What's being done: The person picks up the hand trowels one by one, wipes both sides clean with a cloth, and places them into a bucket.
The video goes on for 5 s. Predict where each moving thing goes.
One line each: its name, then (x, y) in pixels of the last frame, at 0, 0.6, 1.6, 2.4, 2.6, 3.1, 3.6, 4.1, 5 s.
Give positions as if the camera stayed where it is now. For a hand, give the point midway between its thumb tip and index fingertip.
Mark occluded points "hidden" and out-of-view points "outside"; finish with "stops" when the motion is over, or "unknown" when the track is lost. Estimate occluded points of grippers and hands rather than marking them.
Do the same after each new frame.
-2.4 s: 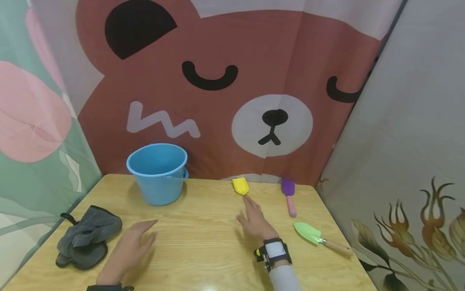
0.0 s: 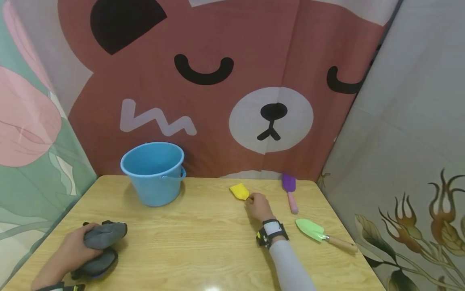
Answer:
dark gray cloth: (101, 246) (151, 221) (201, 200) (212, 210) (212, 210) (208, 208) (199, 209) (193, 209) (199, 207)
yellow hand trowel with wooden handle: (246, 198) (243, 204) (236, 206) (233, 205) (233, 205) (229, 204) (225, 207) stops
left hand: (104, 239) (155, 215) (204, 193) (221, 209) (219, 209) (215, 207) (205, 207) (199, 207) (207, 199)
right hand: (249, 203) (248, 205) (239, 209) (230, 208) stops

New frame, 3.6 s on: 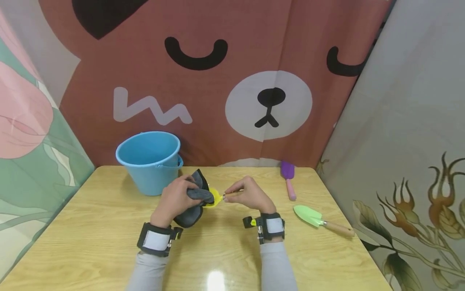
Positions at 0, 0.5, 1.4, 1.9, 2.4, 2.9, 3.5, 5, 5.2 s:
dark gray cloth: (195, 199) (190, 199) (196, 197) (205, 199) (205, 200) (206, 201) (205, 200) (189, 197) (190, 191)
yellow hand trowel with wooden handle: (222, 197) (223, 197) (222, 198) (226, 194) (225, 193) (225, 194) (225, 194) (233, 192) (233, 191)
left hand: (203, 197) (196, 197) (203, 190) (214, 195) (212, 198) (213, 199) (212, 200) (195, 193) (196, 187)
right hand: (226, 198) (228, 197) (226, 199) (225, 195) (225, 196) (227, 195) (228, 195) (239, 193) (239, 193)

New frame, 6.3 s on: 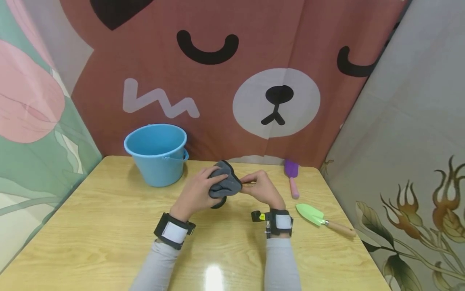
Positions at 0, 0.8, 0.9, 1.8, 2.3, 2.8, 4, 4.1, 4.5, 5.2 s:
dark gray cloth: (224, 184) (222, 184) (222, 184) (216, 183) (214, 183) (204, 180) (220, 186) (221, 186) (222, 187) (219, 187)
left hand: (228, 187) (221, 192) (220, 191) (216, 191) (215, 191) (206, 186) (218, 192) (218, 193) (219, 195) (215, 194)

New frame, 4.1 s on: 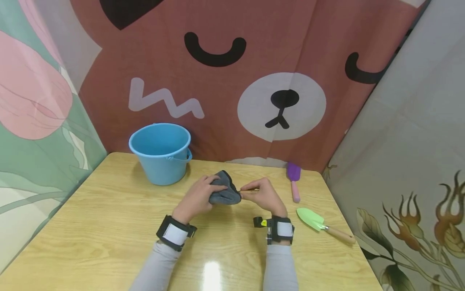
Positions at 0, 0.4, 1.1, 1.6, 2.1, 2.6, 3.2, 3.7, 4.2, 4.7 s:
dark gray cloth: (224, 188) (225, 189) (221, 189) (214, 186) (203, 184) (207, 174) (225, 187) (224, 190) (221, 189) (217, 184)
left hand: (221, 195) (221, 197) (217, 196) (212, 194) (204, 189) (208, 176) (222, 193) (222, 200) (219, 198) (217, 192)

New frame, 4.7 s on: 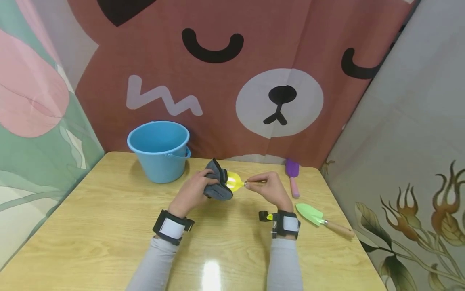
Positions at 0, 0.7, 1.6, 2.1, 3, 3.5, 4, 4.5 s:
dark gray cloth: (217, 181) (207, 183) (215, 180) (217, 182) (203, 173) (196, 169) (209, 180) (213, 183)
yellow hand trowel with wooden handle: (242, 184) (247, 174) (230, 175) (229, 176) (232, 179) (239, 179) (235, 173) (228, 176)
left hand: (216, 188) (209, 182) (215, 172) (216, 170) (203, 163) (195, 161) (210, 170) (215, 173)
right hand: (248, 184) (256, 176) (237, 176) (236, 178) (239, 181) (247, 180) (243, 175) (235, 177)

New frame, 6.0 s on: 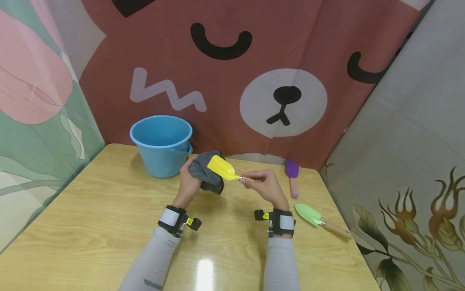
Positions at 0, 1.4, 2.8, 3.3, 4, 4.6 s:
dark gray cloth: (206, 171) (209, 171) (219, 180) (208, 175) (199, 167) (197, 163)
yellow hand trowel with wooden handle: (236, 177) (247, 171) (232, 173) (232, 175) (233, 177) (240, 178)
left hand: (207, 160) (209, 162) (218, 167) (209, 162) (198, 156) (196, 156)
right hand: (243, 179) (254, 174) (239, 176) (239, 177) (241, 179) (248, 180)

